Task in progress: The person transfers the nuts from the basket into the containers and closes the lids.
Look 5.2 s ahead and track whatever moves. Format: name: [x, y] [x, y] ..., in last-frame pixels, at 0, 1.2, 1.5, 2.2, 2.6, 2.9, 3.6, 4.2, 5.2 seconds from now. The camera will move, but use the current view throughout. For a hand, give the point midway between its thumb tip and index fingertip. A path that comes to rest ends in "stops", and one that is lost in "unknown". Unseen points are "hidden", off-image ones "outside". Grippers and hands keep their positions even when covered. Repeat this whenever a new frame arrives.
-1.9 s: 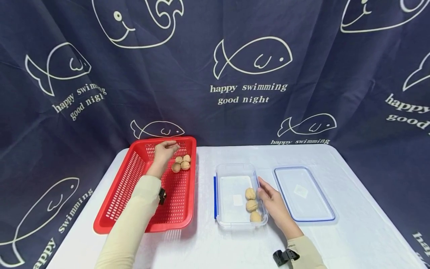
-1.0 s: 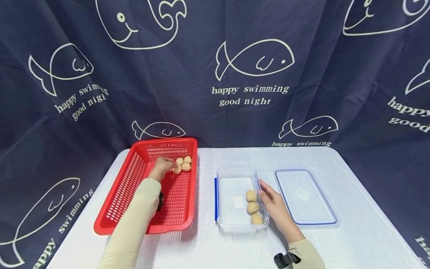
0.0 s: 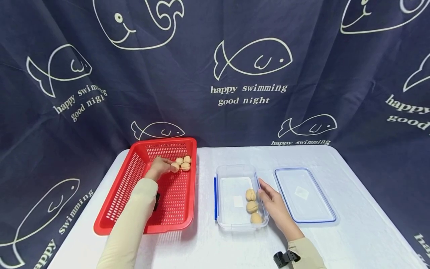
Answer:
tan walnut: [175, 167] [186, 148] [194, 144] [218, 147] [231, 158] [239, 169] [241, 187] [240, 189] [242, 186]
left hand: [179, 168] [189, 147] [198, 144] [222, 146] [235, 159] [243, 170] [246, 187] [244, 189] [242, 176]

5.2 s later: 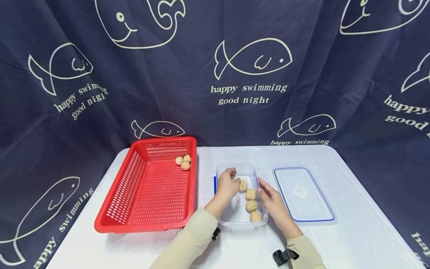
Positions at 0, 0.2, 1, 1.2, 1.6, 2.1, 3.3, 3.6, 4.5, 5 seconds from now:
tan walnut: [185, 165] [185, 165] [185, 165] [185, 165] [185, 165] [185, 165] [186, 168] [186, 163] [196, 147] [214, 148]
left hand: [241, 175] [241, 165] [207, 137] [198, 136] [189, 144] [188, 156] [190, 169] [190, 165] [200, 147] [219, 148]

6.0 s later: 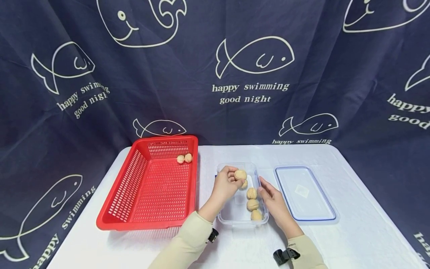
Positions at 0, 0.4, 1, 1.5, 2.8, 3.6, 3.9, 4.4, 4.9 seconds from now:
tan walnut: [241, 176] [242, 184] [240, 190] [241, 192] [238, 196] stops
left hand: [246, 177] [246, 185] [244, 190] [245, 190] [227, 140] [187, 142] [184, 147] [183, 156] [186, 162]

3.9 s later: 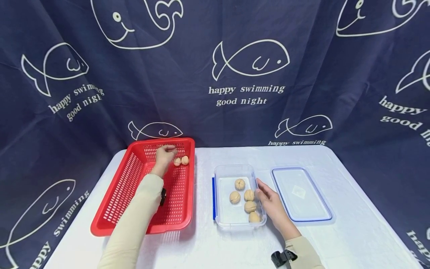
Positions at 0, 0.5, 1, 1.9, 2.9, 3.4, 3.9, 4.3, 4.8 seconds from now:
tan walnut: [177, 161] [177, 161] [178, 163] [178, 157] [197, 144] [222, 154] [240, 182] [241, 192] [238, 186]
left hand: [181, 149] [180, 158] [183, 164] [181, 156] [200, 143] [227, 153] [244, 181] [245, 193] [242, 187]

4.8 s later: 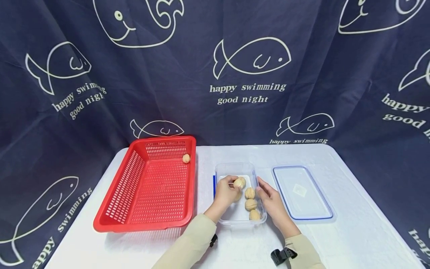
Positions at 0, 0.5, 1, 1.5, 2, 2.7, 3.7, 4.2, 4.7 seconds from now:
left hand: [243, 185] [244, 186] [245, 189] [243, 183] [243, 163] [214, 133] [187, 149] [189, 158] [190, 160]

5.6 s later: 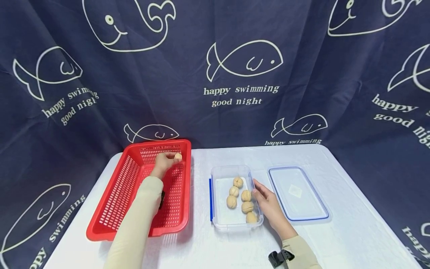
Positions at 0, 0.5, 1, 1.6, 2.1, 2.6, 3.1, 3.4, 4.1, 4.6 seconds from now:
tan walnut: [178, 157] [179, 150] [190, 145] [210, 146] [225, 158] [235, 176] [238, 189] [241, 198] [242, 210] [241, 216]
left hand: [181, 158] [182, 149] [193, 145] [214, 146] [229, 158] [239, 178] [243, 191] [245, 199] [246, 213] [244, 212]

